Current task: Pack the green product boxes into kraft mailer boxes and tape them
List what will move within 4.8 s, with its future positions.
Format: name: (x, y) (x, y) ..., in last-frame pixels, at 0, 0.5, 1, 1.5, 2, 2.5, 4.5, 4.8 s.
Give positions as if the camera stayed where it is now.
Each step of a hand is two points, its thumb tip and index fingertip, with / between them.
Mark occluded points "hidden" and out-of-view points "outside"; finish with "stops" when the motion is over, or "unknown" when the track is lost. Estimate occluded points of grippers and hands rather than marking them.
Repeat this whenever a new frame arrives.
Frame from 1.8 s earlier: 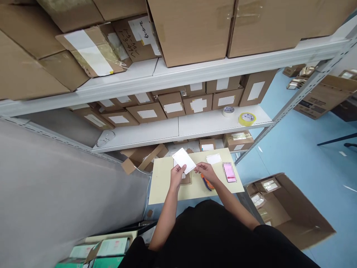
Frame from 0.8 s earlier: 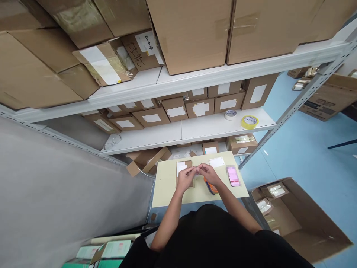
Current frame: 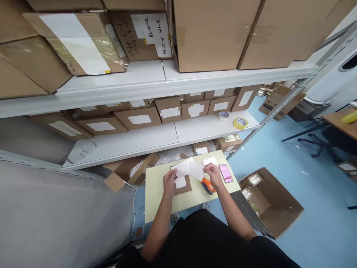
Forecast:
white adhesive label: (182, 169) (135, 182) (110, 198) (163, 186) (181, 183) (184, 182) (187, 175) (232, 178)
label backing paper: (196, 169) (159, 177) (130, 182) hidden hidden hidden hidden hidden
small kraft mailer box: (181, 181) (181, 181) (181, 181) (181, 181) (181, 181) (181, 181) (187, 174) (232, 178)
left hand: (177, 169)/(178, 170) (129, 188)/(132, 190) (112, 207)/(115, 206) (165, 196)/(163, 191) (178, 188)/(175, 191) (182, 186)/(180, 186) (184, 182)/(179, 170) (224, 182)/(223, 169)
right hand: (202, 169)/(206, 171) (160, 174)/(165, 172) (128, 179)/(133, 180) (163, 187)/(167, 192) (183, 189)/(185, 191) (190, 186)/(192, 182) (190, 186)/(193, 178) (233, 192)/(237, 184)

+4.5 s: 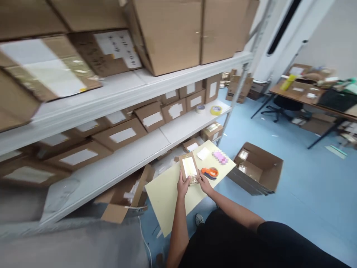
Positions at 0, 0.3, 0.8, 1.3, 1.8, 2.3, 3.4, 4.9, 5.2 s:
white adhesive label: (191, 170) (228, 155) (263, 148) hidden hidden hidden hidden hidden hidden
small kraft mailer box: (190, 169) (228, 154) (264, 148) (265, 149) hidden hidden hidden hidden hidden
orange and blue tape dispenser: (210, 173) (210, 173) (210, 173) (210, 173) (210, 173) (210, 173) (212, 170) (198, 160) (197, 155)
left hand: (190, 176)/(182, 169) (224, 161)/(218, 151) (260, 151)/(253, 144) (252, 139)/(246, 134) (227, 146)/(223, 141) (194, 167)/(189, 163) (208, 178)/(204, 176) (200, 173)/(202, 169) (196, 158)/(198, 159)
right hand: (197, 177)/(196, 170) (233, 165)/(234, 158) (267, 156)/(266, 153) (265, 144)/(262, 142) (234, 148)/(231, 144) (205, 162)/(202, 156) (217, 175)/(214, 169) (201, 165)/(203, 167) (202, 164)/(199, 159)

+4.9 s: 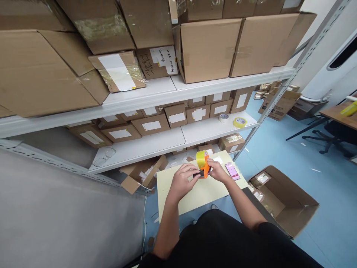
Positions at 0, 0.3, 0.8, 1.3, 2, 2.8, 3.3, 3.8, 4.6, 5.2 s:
orange and blue tape dispenser: (204, 165) (205, 159) (210, 154) (206, 135) (207, 131) stops
green product box: hidden hidden hidden hidden hidden outside outside outside outside (187, 191)
left hand: (199, 175)/(203, 172) (201, 161)/(202, 163) (202, 147)/(205, 147) (199, 145)/(191, 136) (193, 159)/(189, 154) outside outside outside outside (189, 203)/(183, 193)
right hand: (205, 169)/(206, 172) (206, 168)/(205, 163) (212, 159)/(211, 150) (211, 138)/(209, 133) (200, 139)/(197, 134) (145, 259)/(139, 260) outside outside outside (191, 196)/(189, 190)

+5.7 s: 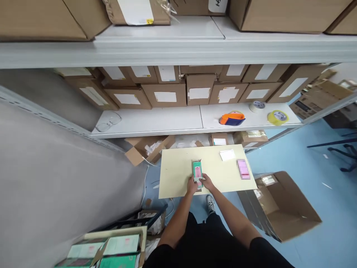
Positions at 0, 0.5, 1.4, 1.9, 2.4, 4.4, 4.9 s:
green product box: (197, 173) (196, 176) (194, 173) (191, 179) (187, 178) hidden (180, 185)
pink tumbler: hidden hidden hidden (191, 179) (187, 178) (182, 175) (180, 170)
left hand: (197, 181)/(195, 174) (196, 176)/(197, 171) (192, 179)/(190, 174) (188, 179)/(182, 170) (188, 183)/(185, 169) unknown
right hand: (199, 178)/(199, 175) (198, 174)/(199, 176) (198, 173)/(200, 172) (197, 176)/(196, 179) (191, 171)/(192, 175) (182, 173)/(189, 169) (182, 172)/(186, 162)

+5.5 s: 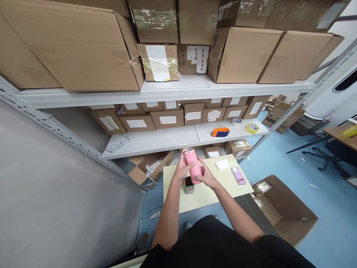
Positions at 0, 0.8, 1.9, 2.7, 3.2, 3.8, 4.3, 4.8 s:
green product box: (189, 186) (189, 186) (191, 187) (192, 187) (192, 188) (191, 188) (188, 186) (173, 173)
pink tumbler: (193, 165) (196, 166) (188, 175) (188, 175) (193, 182) (190, 187) hidden hidden
left hand: (196, 162)/(186, 148) (197, 163)/(185, 148) (187, 175)/(189, 165) (188, 176)/(189, 167) (194, 186)/(196, 179) (186, 186)/(186, 186) (185, 185)/(184, 181) unknown
right hand: (193, 177)/(198, 157) (194, 180)/(202, 158) (196, 180)/(197, 176) (197, 180)/(198, 182) (197, 179)/(198, 184) (194, 182)/(195, 184) (189, 183)/(189, 185) (174, 170)/(173, 171)

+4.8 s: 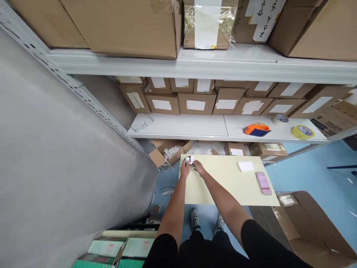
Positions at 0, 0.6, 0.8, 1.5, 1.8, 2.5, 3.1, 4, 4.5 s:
orange and blue tape dispenser: (257, 130) (257, 130) (257, 130) (257, 129) (254, 154) (255, 186) (269, 203) hidden hidden
right hand: (192, 161)/(191, 161) (225, 166)/(223, 167) (247, 161)/(245, 158) (257, 133)/(256, 129) (251, 160)/(250, 156) (251, 189)/(250, 186) (240, 210)/(236, 197) outside unknown

